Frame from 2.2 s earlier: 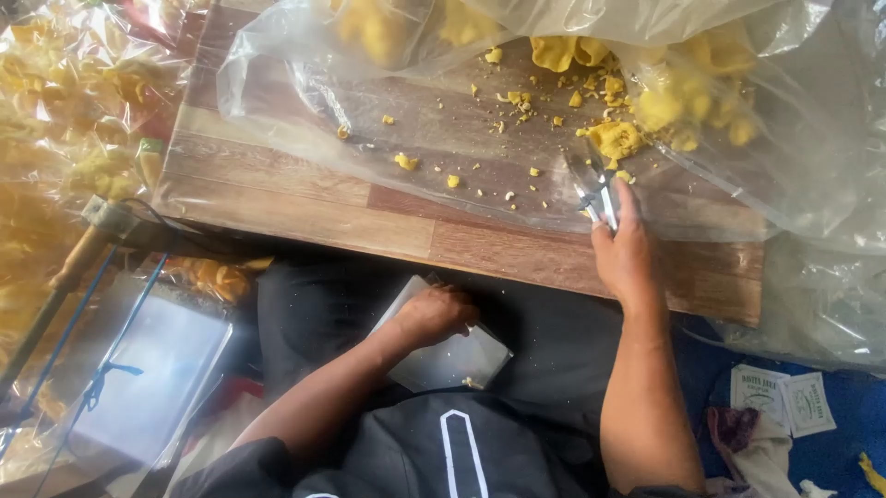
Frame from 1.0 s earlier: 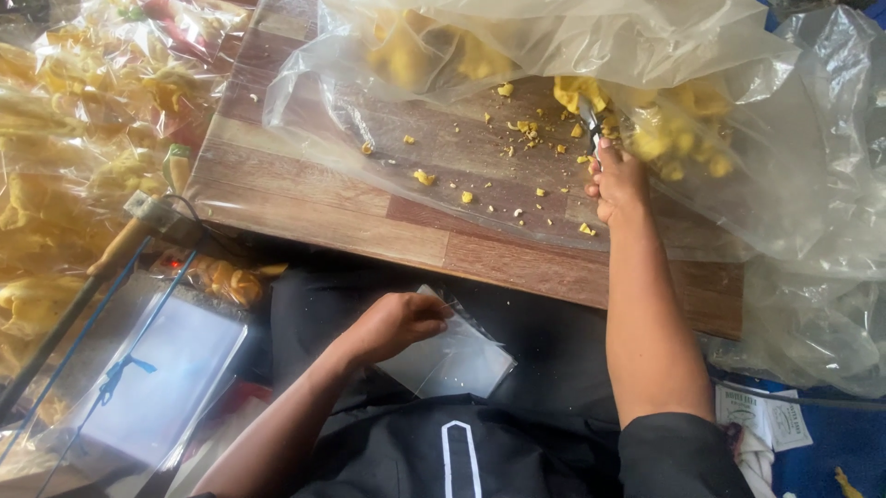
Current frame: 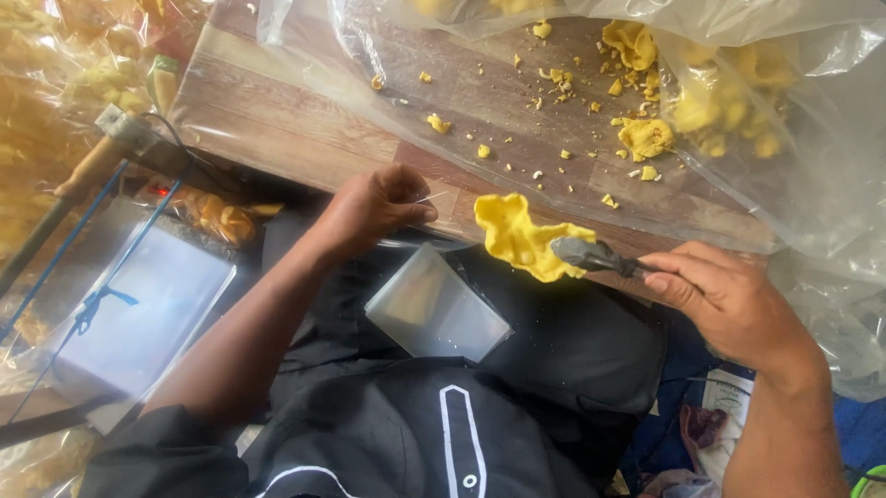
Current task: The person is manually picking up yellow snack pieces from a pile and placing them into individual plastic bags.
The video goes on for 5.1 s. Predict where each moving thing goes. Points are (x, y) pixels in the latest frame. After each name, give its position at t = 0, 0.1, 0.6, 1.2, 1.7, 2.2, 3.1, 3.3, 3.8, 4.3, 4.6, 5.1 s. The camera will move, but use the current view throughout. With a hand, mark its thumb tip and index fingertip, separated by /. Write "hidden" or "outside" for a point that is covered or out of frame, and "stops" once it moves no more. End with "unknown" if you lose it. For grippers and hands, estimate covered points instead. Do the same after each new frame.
metal tongs: (612, 260) (605, 272) (574, 286) (523, 288) (511, 310) (688, 170) (613, 147) (607, 175) (552, 289) (723, 189) (637, 161) (583, 184)
small clear plastic bag: (422, 221) (421, 222) (432, 270) (459, 295) (448, 320) (441, 322) (441, 229) (450, 225) (449, 274) (430, 243) (424, 234) (366, 232)
large curled yellow cracker: (526, 239) (519, 252) (490, 278) (464, 305) (444, 326) (443, 335) (434, 233) (440, 229) (424, 281) (426, 253) (424, 243) (371, 243)
medium yellow cracker: (645, 137) (645, 137) (645, 137) (645, 137) (645, 137) (645, 137) (585, 106) (564, 134) (477, 271) (438, 225) (433, 226) (375, 222)
left hand: (430, 214)/(427, 196) (426, 217)/(425, 201) (444, 251)/(447, 243) (490, 297)/(492, 267) (467, 333)/(470, 300) (444, 308)/(460, 300) (436, 278)/(436, 194) (434, 269)/(434, 186) (424, 311)/(454, 250) (413, 285)/(418, 217) (424, 285)/(415, 209) (389, 280)/(370, 221)
right hand: (651, 287)/(645, 264) (645, 298)/(639, 272) (613, 312)/(609, 279) (549, 299)/(541, 283) (536, 322)/(535, 294) (696, 188)/(708, 187) (639, 169)/(632, 166) (645, 199)/(638, 188) (599, 305)/(575, 272) (745, 221)/(758, 205) (656, 188)/(647, 194) (578, 213)/(612, 181)

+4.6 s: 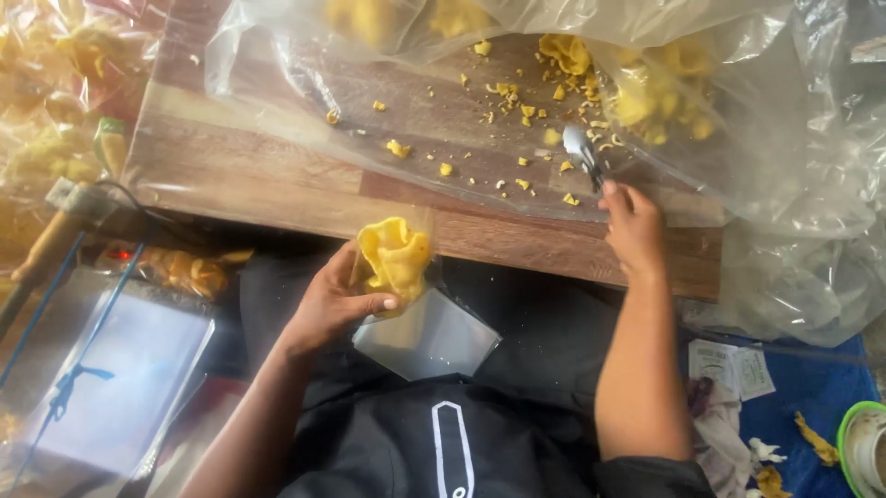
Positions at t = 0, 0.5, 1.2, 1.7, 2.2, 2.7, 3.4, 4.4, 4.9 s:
metal tongs: (590, 162) (541, 190) (569, 112) (704, 84) (729, 74) (679, 136) (668, 126) (557, 110) (588, 194)
small clear plastic bag: (395, 260) (338, 265) (350, 264) (363, 267) (352, 269) (388, 268) (364, 279) (341, 281) (376, 285)
large curled yellow cracker: (392, 270) (341, 278) (351, 271) (362, 275) (353, 278) (387, 276) (364, 286) (342, 291) (375, 290)
medium yellow cracker: (399, 252) (345, 254) (360, 254) (376, 257) (365, 254) (403, 255) (377, 264) (345, 267) (377, 270)
large translucent plastic sack: (540, 86) (540, 86) (573, 42) (569, 65) (575, 47) (566, 59) stops
left hand: (400, 309)/(383, 237) (366, 309)/(342, 253) (357, 308)/(346, 260) (370, 313)/(360, 266) (362, 307)/(350, 263) (392, 311)/(384, 261) (372, 316)/(362, 270) (349, 320)/(341, 278) (374, 325)/(372, 274)
right hand: (610, 185)/(604, 191) (541, 219)/(568, 185) (592, 142)/(599, 142) (709, 106)/(702, 122) (725, 91)/(726, 108) (686, 159)/(686, 166) (670, 152)/(676, 154) (566, 137)/(572, 133) (614, 213)/(602, 222)

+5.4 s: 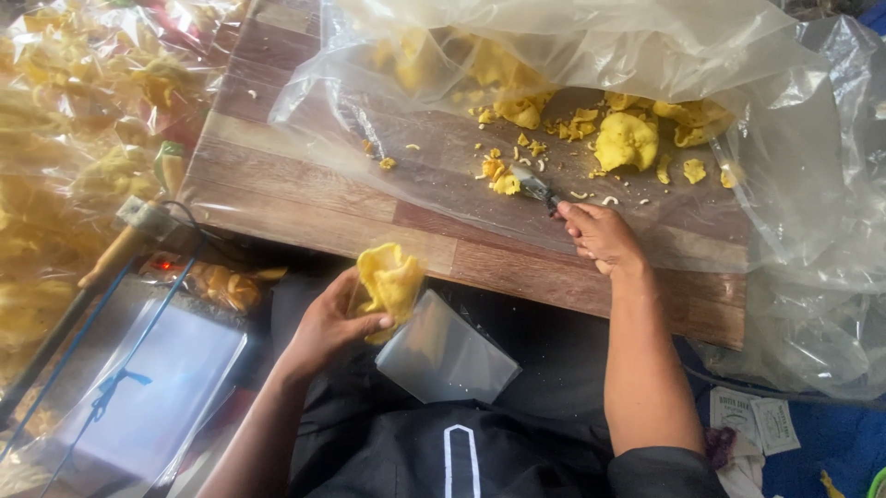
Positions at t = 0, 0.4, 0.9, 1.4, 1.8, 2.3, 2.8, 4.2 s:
metal tongs: (543, 192) (579, 181) (547, 206) (537, 210) (562, 187) (525, 180) (537, 230) (555, 210)
small clear plastic bag: (390, 284) (434, 248) (422, 258) (430, 253) (432, 257) (409, 256) (457, 255) (408, 291)
large curled yellow cracker: (389, 290) (427, 256) (414, 266) (418, 265) (422, 267) (400, 265) (446, 263) (407, 297)
medium yellow cracker: (395, 274) (436, 241) (423, 251) (430, 253) (430, 253) (409, 249) (459, 256) (410, 285)
small yellow cracker piece: (505, 184) (511, 190) (508, 195) (482, 200) (452, 258) (432, 252) (482, 260) hidden
left hand: (403, 326)/(382, 271) (441, 284)/(422, 246) (426, 296)/(411, 255) (432, 292)/(414, 239) (415, 299)/(413, 249) (408, 298)/(397, 252) (453, 294)/(440, 228) (364, 261)/(365, 260)
right hand: (563, 203)/(559, 216) (603, 191)/(596, 205) (568, 214)/(567, 227) (571, 218)/(559, 212) (590, 205)/(586, 212) (542, 189)/(541, 199) (568, 241)/(556, 225) (432, 248)/(429, 241)

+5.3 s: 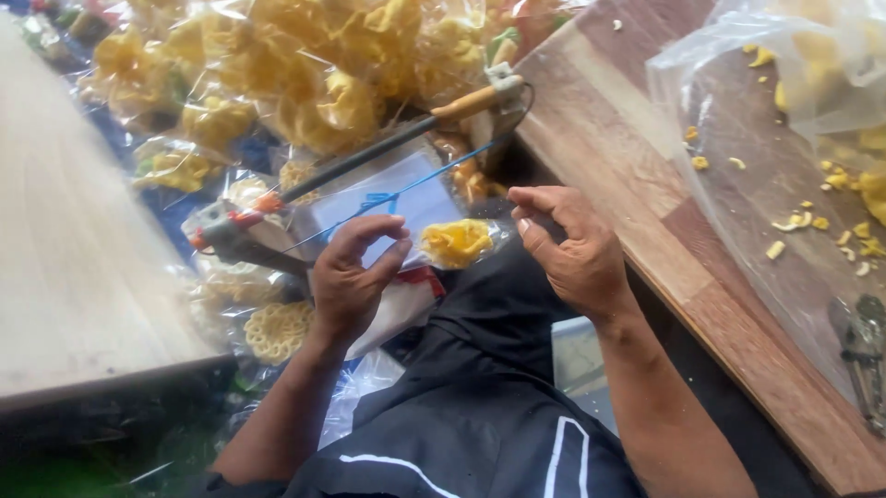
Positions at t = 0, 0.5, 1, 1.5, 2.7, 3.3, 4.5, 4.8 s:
metal tongs: (865, 357) hidden hidden hidden outside outside outside outside
small clear plastic bag: (457, 241) (399, 231) (398, 225) (397, 220) (482, 138) hidden hidden hidden
small clear plastic bag: hidden hidden hidden hidden hidden (613, 428) (634, 440) (644, 443)
large curled yellow cracker: (454, 243) (399, 240) (400, 238) (398, 231) (482, 138) hidden hidden hidden
medium yellow cracker: (462, 239) (400, 228) (399, 218) (397, 211) hidden hidden hidden hidden
left hand: (407, 246)/(401, 220) (345, 234)/(342, 219) (326, 206)/(317, 209) (326, 201)/(316, 204) (457, 183)/(497, 126) (628, 417)/(649, 401) (676, 449)/(669, 447) (700, 455)/(671, 452)
right hand: (515, 221)/(512, 194) (443, 179)/(446, 163) (434, 142)/(455, 143) (435, 140)/(458, 142) outside outside outside outside

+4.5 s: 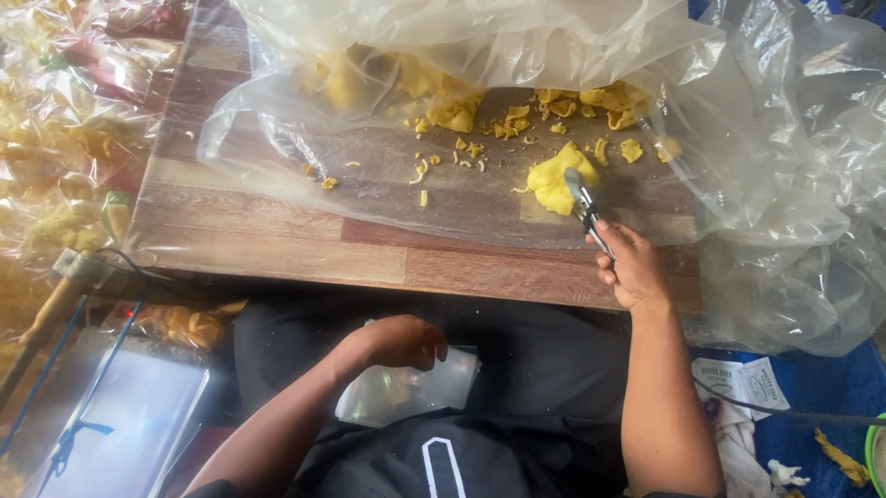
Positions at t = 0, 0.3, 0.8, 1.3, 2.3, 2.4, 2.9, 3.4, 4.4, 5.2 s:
metal tongs: (588, 214) (592, 213) (592, 209) (539, 250) (477, 279) (471, 282) (491, 285) (474, 320) (528, 243) (528, 243)
small clear plastic bag: (413, 380) (409, 379) (419, 283) (416, 276) (403, 286) (398, 286) (395, 305) (400, 328) (398, 314) (411, 342)
large puffy yellow cracker: (559, 180) (562, 179) (565, 185) (496, 225) (431, 256) (425, 257) (419, 284) (409, 315) (410, 316) (410, 353)
left hand: (434, 358)/(436, 359) (437, 349)/(431, 364) (431, 287)/(418, 284) (427, 282)/(416, 270) (431, 295)/(426, 273) (428, 299)/(423, 272) (403, 290)/(406, 268) (394, 289)/(417, 281) (380, 254)/(398, 260) (409, 292)/(423, 289)
right hand: (601, 221)/(598, 227) (603, 215)/(598, 227) (603, 219)/(603, 223) (565, 261)/(556, 249) (506, 296)/(495, 277) (501, 294)/(489, 271) (523, 298)/(508, 274) (505, 334)/(484, 308) (423, 319)/(415, 288) (464, 353)/(462, 340)

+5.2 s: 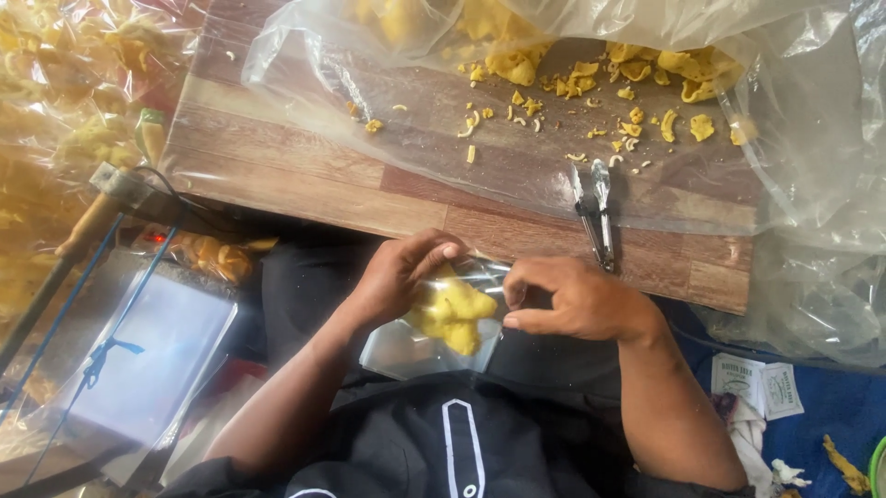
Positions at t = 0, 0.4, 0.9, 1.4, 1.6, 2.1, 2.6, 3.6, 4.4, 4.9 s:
metal tongs: (595, 213) (595, 213) (595, 213) (595, 213) (595, 213) (602, 202) (669, 67) (638, 66) (599, 145) (636, 137)
small clear plastic bag: (454, 300) (463, 293) (446, 258) (396, 249) (420, 252) (436, 246) (428, 236) (408, 237) (438, 233) (458, 213)
large puffy yellow cracker: (451, 311) (460, 304) (452, 279) (399, 260) (426, 272) (433, 266) (425, 257) (406, 256) (434, 244) (454, 223)
curved yellow cracker piece: hidden hidden hidden hidden hidden hidden hidden (593, 66) (552, 104) (601, 113)
left hand: (459, 248)/(471, 246) (475, 331)/(484, 239) (444, 254)/(413, 199) (382, 253)/(339, 185) (436, 305)/(421, 271) (442, 312)/(416, 237) (433, 297)/(406, 230) (405, 289)/(391, 239) (438, 290)/(414, 217) (443, 259)/(443, 187)
right hand: (510, 317)/(508, 305) (488, 310)/(500, 299) (473, 235)/(471, 226) (444, 197)/(439, 194) (472, 201)/(470, 200) (583, 223)/(616, 201) (665, 76)/(670, 83) (649, 71)/(648, 76) (614, 144)/(613, 149) (664, 150)/(652, 146)

